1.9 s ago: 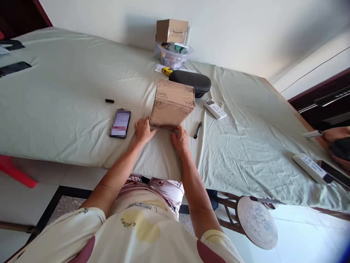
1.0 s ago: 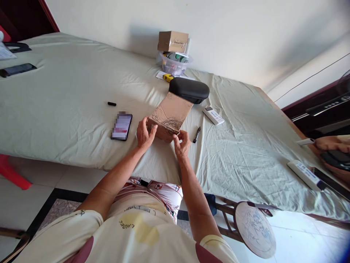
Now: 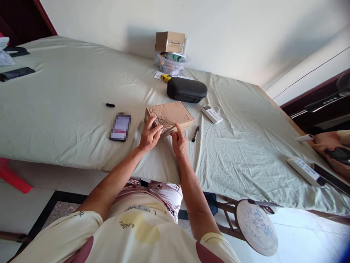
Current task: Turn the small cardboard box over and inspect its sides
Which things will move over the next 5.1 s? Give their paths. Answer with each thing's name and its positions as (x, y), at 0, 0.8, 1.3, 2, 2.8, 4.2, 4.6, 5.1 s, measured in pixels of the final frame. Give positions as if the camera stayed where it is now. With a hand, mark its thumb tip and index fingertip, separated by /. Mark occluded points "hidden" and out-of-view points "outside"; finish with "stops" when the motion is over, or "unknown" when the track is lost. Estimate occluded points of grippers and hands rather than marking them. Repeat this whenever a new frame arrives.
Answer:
left hand: (159, 130)/(162, 126) (152, 132)/(147, 124) (161, 131)/(145, 116) (159, 130)/(143, 113) (149, 124)/(145, 119) (160, 132)/(143, 118) (162, 132)/(142, 116) (159, 131)/(143, 116)
right hand: (173, 133)/(175, 123) (180, 136)/(181, 131) (169, 133)/(184, 127) (175, 133)/(184, 126) (186, 131)/(186, 129) (167, 133)/(188, 126) (167, 132)/(189, 126) (171, 133)/(187, 125)

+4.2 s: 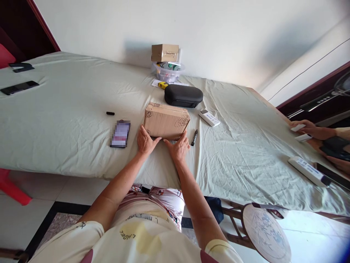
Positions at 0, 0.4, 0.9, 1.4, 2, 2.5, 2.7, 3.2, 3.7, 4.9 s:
small cardboard box with marker doodles: (166, 121) (167, 121) (167, 121) (167, 119) (166, 123) (166, 123) (163, 122) (159, 121) (162, 121) (162, 121)
left hand: (159, 137)/(142, 124) (161, 138)/(141, 123) (158, 136)/(142, 122) (152, 131)/(143, 124) (145, 130)/(145, 128) (146, 132)/(145, 128) (151, 132)/(140, 121) (160, 136)/(156, 125) (160, 136)/(157, 126) (156, 135)/(153, 126)
right hand: (166, 138)/(186, 130) (166, 137)/(187, 130) (170, 138)/(185, 129) (182, 137)/(186, 130) (184, 136)/(184, 133) (180, 137)/(182, 135) (172, 138)/(176, 136) (163, 142)/(163, 135) (169, 138)/(172, 129) (173, 138)/(179, 130)

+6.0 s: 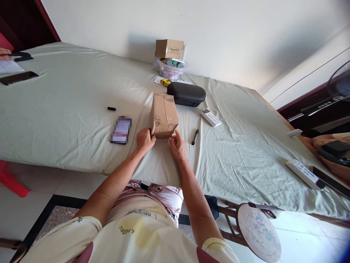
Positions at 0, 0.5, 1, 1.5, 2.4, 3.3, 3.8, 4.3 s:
left hand: (153, 136)/(152, 132) (152, 136)/(153, 133) (154, 135)/(154, 134) (155, 136)/(155, 135) (154, 128)/(150, 119) (154, 134)/(150, 127) (160, 133)/(154, 119) (162, 134)/(161, 126)
right hand: (170, 138)/(173, 128) (170, 140)/(171, 140) (173, 137)/(175, 136) (175, 136)/(176, 135) (184, 135)/(183, 134) (179, 136)/(177, 134) (164, 142)/(163, 132) (161, 142)/(160, 131)

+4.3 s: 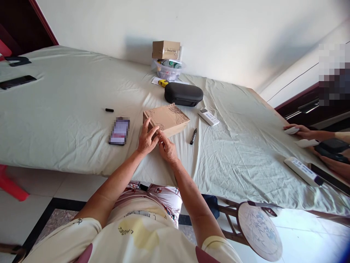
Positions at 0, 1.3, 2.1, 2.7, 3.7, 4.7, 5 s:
small cardboard box with marker doodles: (166, 121) (164, 121) (170, 118) (171, 117) (168, 115) (158, 113) (158, 113)
left hand: (159, 134)/(158, 127) (146, 127)/(147, 124) (145, 126)/(145, 125) (152, 130)/(149, 121) (151, 135)/(151, 130) (151, 136)/(153, 135) (152, 136)/(153, 135)
right hand: (159, 142)/(158, 132) (176, 137)/(179, 131) (193, 133)/(191, 128) (187, 134)/(193, 124) (169, 141)/(169, 141) (173, 136)/(174, 136) (174, 136)/(176, 137)

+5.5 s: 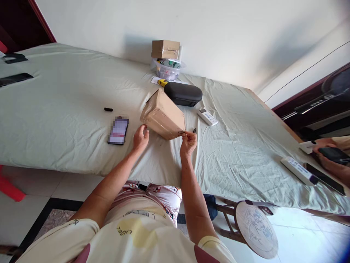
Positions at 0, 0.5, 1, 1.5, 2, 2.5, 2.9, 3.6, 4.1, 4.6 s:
small cardboard box with marker doodles: (163, 115) (163, 122) (163, 123) (161, 124) (165, 121) (164, 121) (163, 120) (159, 117) (167, 116) (167, 116)
left hand: (147, 130)/(147, 126) (136, 127)/(137, 123) (152, 129)/(141, 121) (153, 129)/(142, 117) (161, 137)/(159, 126) (158, 134)/(156, 125) (152, 130)/(152, 122) (146, 128)/(145, 119) (150, 132)/(150, 126) (150, 133)/(150, 127)
right hand: (185, 132)/(184, 134) (185, 133)/(183, 134) (176, 134)/(182, 138) (170, 138)/(170, 138) (164, 139)/(159, 133) (181, 134)/(184, 126) (177, 134)/(176, 132) (174, 135)/(174, 132) (182, 133)/(183, 128) (171, 136)/(174, 132)

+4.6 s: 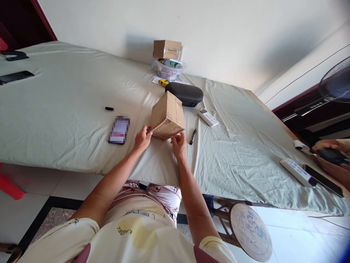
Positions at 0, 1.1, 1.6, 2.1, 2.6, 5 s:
small cardboard box with marker doodles: (167, 116) (163, 116) (165, 119) (169, 120) (173, 124) (167, 120)
left hand: (150, 133)/(151, 127) (154, 132)/(145, 121) (161, 136)/(143, 118) (164, 140)/(148, 118) (158, 139)/(152, 119) unknown
right hand: (171, 136)/(174, 132) (162, 141)/(163, 141) (158, 143)/(156, 142) (163, 140)/(165, 129) (187, 134)/(197, 125) (178, 136)/(185, 128)

